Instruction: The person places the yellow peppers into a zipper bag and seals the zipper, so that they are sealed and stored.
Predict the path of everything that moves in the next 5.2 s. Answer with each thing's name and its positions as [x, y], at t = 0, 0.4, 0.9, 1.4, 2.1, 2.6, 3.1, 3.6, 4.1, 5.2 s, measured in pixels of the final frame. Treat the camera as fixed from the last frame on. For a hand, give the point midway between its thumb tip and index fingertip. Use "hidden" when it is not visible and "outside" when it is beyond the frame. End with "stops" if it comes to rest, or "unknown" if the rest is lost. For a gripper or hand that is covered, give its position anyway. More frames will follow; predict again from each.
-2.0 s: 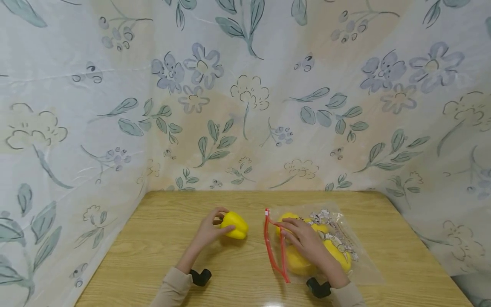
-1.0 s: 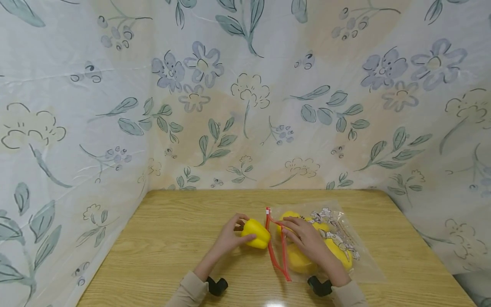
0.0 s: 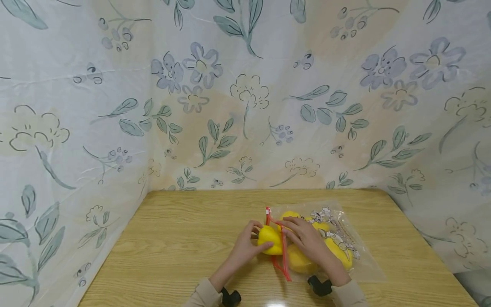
yellow bell pepper: [271, 240] [273, 243] [278, 247] [283, 249] [288, 251] [293, 253] stops
left hand: [270, 237] [270, 239] [270, 244] [274, 246] [279, 245] stops

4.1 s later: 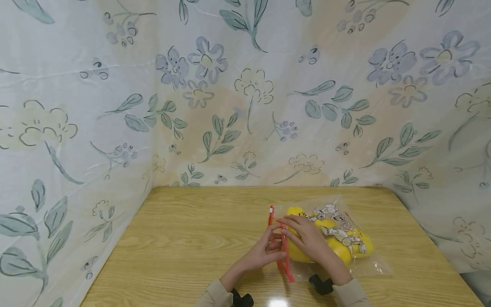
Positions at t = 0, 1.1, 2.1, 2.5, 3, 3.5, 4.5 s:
left hand: [287, 240] [283, 240] [276, 235] [270, 226] [272, 217] [274, 214] [275, 211]
right hand: [282, 227] [282, 228] [281, 235] [282, 242] [285, 254] [287, 273] [290, 278]

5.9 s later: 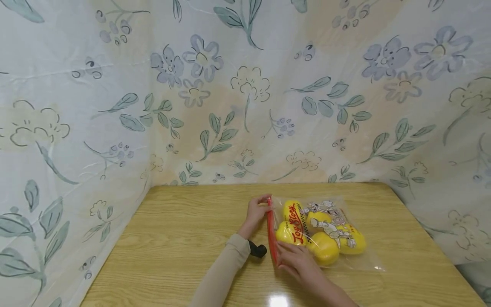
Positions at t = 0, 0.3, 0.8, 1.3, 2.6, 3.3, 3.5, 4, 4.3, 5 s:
right hand: [280, 269] [280, 268] [280, 266] [276, 261] [272, 236] [272, 219] [272, 213] [273, 204] stops

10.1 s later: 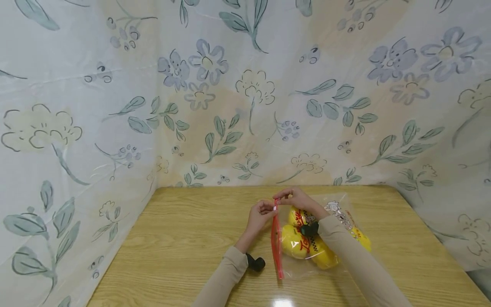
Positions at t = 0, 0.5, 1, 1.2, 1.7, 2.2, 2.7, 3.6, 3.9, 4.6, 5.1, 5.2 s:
left hand: [278, 209] [278, 213] [278, 216] [278, 218] [279, 222] [280, 227] [281, 230] [281, 235] [281, 237] [283, 243] [283, 248] [284, 249]

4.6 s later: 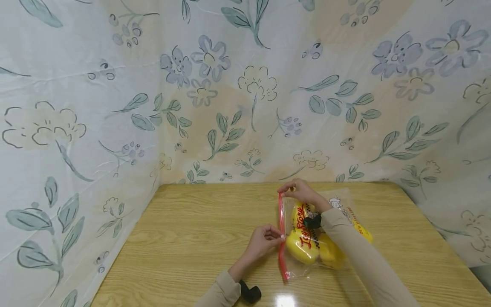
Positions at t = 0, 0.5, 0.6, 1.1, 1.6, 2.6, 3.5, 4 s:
left hand: [285, 239] [285, 245] [286, 246] [286, 250] [285, 254] [287, 272] stops

